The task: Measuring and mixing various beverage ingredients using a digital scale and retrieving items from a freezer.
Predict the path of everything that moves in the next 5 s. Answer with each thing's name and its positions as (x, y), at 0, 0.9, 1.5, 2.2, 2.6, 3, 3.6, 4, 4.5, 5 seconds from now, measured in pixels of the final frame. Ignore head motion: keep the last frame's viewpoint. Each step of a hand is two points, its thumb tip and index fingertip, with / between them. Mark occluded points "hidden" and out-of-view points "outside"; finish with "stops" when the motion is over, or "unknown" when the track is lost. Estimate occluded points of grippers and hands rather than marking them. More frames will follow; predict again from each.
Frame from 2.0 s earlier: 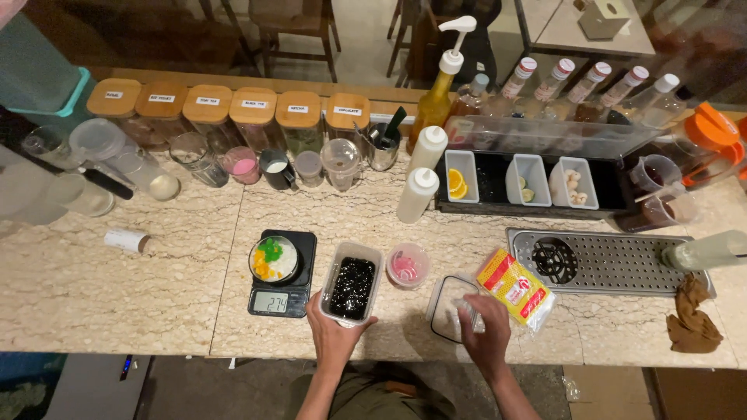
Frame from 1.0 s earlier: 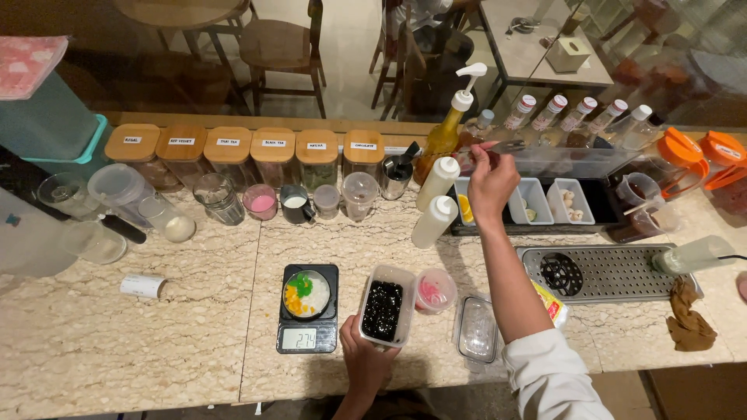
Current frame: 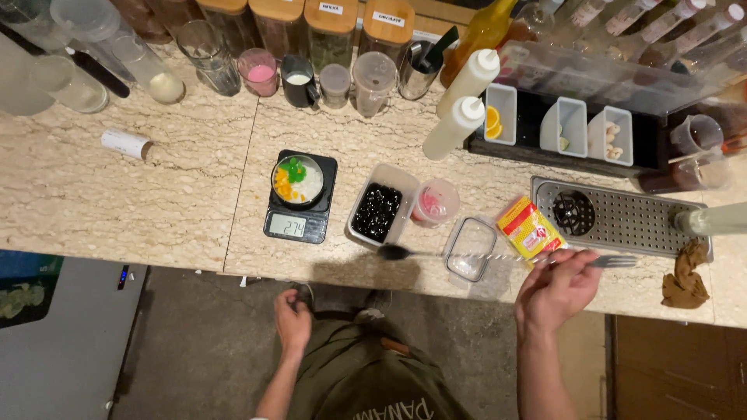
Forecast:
long twisted bar spoon with fork end: (508, 257) (398, 335) (385, 301) (421, 205) (439, 218) (412, 213) (427, 233) (446, 245) (445, 248) (443, 264)
white cloth towel: hidden (331, 301) (335, 302) (298, 289) hidden hidden hidden hidden hidden hidden
left hand: (298, 304)/(295, 292) (314, 320)/(325, 303) (331, 314)/(331, 300) (282, 290)/(279, 295) (280, 287)/(282, 292) (279, 287)/(282, 295) (298, 287)/(292, 298) (309, 274)/(312, 290) (313, 228)/(336, 224) (295, 211)/(331, 201)
right hand: (586, 254)/(576, 257) (425, 342)/(427, 341) (408, 301)/(402, 296) (432, 207)/(432, 211) (463, 229)/(469, 233) (422, 215)/(421, 219) (447, 237)/(449, 238) (487, 252)/(488, 257) (493, 257)/(493, 259) (497, 278)/(500, 278)

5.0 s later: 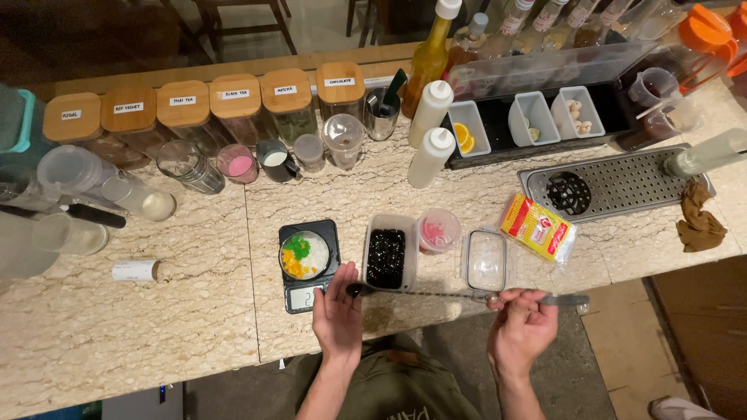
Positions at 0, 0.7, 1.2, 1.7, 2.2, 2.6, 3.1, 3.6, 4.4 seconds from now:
clear plastic tub of black jelly: (389, 253) (389, 253) (389, 253) (389, 253) (389, 253) (389, 253) (384, 252) (385, 264) (378, 284)
long twisted bar spoon with fork end: (467, 295) (561, 280) (512, 265) (443, 264) (422, 253) (431, 255) (448, 263) (455, 270) (440, 266)
left hand: (314, 290)/(343, 267) (276, 374)/(364, 306) (370, 403)/(365, 345) (331, 332)/(334, 300) (331, 332)/(340, 298) (381, 321)/(339, 283) (400, 288)/(335, 255) (397, 300)/(355, 262) (385, 323)/(347, 281)
right hand: (523, 294)/(525, 293) (642, 311)/(643, 315) (568, 276)/(577, 278) (466, 265)/(459, 270) (436, 252)/(431, 253) (447, 246)/(447, 245) (486, 253)/(489, 253) (498, 259)/(500, 260) (491, 246)/(491, 247)

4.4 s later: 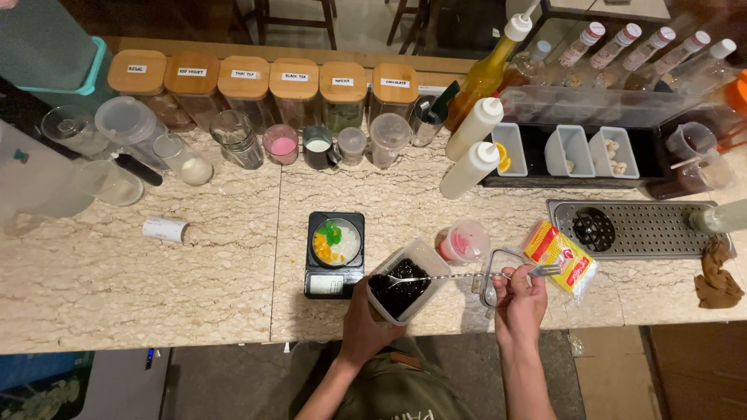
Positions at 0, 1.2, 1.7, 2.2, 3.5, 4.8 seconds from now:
clear plastic tub of black jelly: (407, 282) (415, 293) (420, 297) (425, 301) (400, 278) (397, 295)
long twisted bar spoon with fork end: (467, 276) (437, 250) (523, 290) (467, 300) (474, 285) (461, 204)
left hand: (406, 323)/(376, 275) (408, 337)/(387, 281) (414, 338)/(393, 284) (414, 342)/(394, 286) (397, 320)/(366, 271) (393, 336)/(366, 283)
right hand: (522, 265)/(521, 266) (492, 247)/(493, 248) (585, 282)/(586, 283) (485, 293)/(485, 294) (534, 270)/(533, 277) (545, 183)/(542, 190)

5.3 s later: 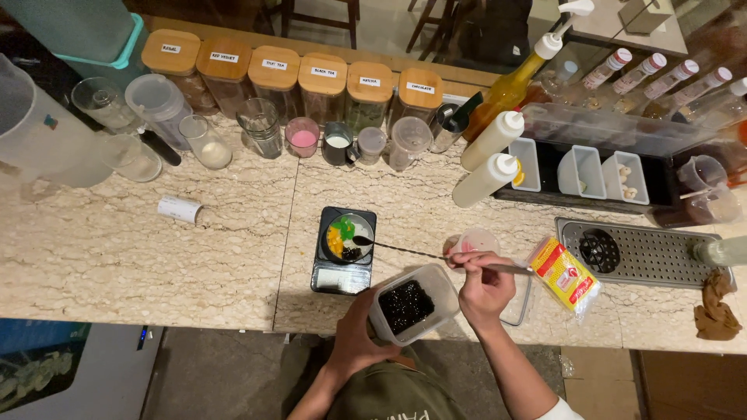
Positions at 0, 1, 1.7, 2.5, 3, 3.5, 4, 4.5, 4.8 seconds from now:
clear plastic tub of black jelly: (413, 304) (427, 310) (420, 302) (420, 295) (422, 297) (424, 294) (426, 301) stops
long twisted bar spoon with fork end: (439, 257) (535, 312) (490, 313) (496, 305) (536, 273) (629, 263) (507, 252) (439, 266) (453, 272)
right hand: (468, 260)/(473, 260) (575, 311)/(580, 310) (535, 300)/(537, 304) (555, 297)/(554, 299) (626, 269)/(620, 274) (715, 257)/(706, 262) (584, 244)/(579, 246) (471, 272)/(474, 271) (493, 284)/(498, 286)

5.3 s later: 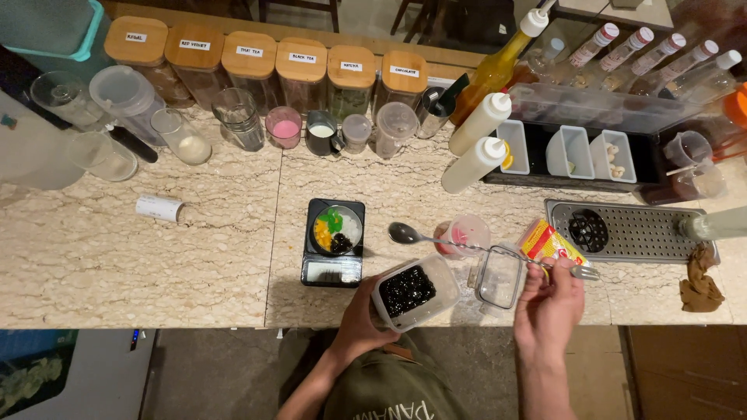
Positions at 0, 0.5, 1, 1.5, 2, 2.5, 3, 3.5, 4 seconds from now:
long twisted bar spoon with fork end: (493, 252) (465, 290) (476, 293) (480, 294) (478, 290) (448, 245) (455, 255) (527, 254) (555, 270)
right hand: (559, 260)/(557, 263) (480, 287)/(483, 283) (519, 289)/(520, 289) (533, 290)/(534, 292) (537, 285)/(537, 286) (497, 246)/(499, 248) (503, 261)/(506, 265) (605, 261)/(595, 265) (622, 265)/(624, 268)

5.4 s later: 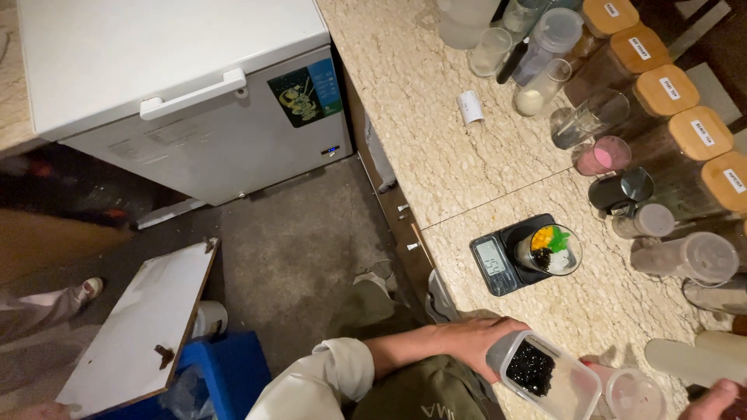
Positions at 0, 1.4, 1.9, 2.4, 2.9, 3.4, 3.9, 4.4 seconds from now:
clear plastic tub of black jelly: (549, 376) (544, 365) (538, 371) (534, 375) (536, 376) (561, 383) (554, 382) (582, 347)
clear snap-lock lid: hidden outside outside (556, 381) (557, 382) (576, 385) (576, 384) (592, 348)
left hand: (496, 382)/(527, 328) (503, 361)/(551, 325) (494, 351)/(548, 329) (487, 356)/(546, 335) (493, 365)/(553, 334) (508, 387)/(585, 360) (514, 380)/(590, 362) (556, 367)/(595, 323)

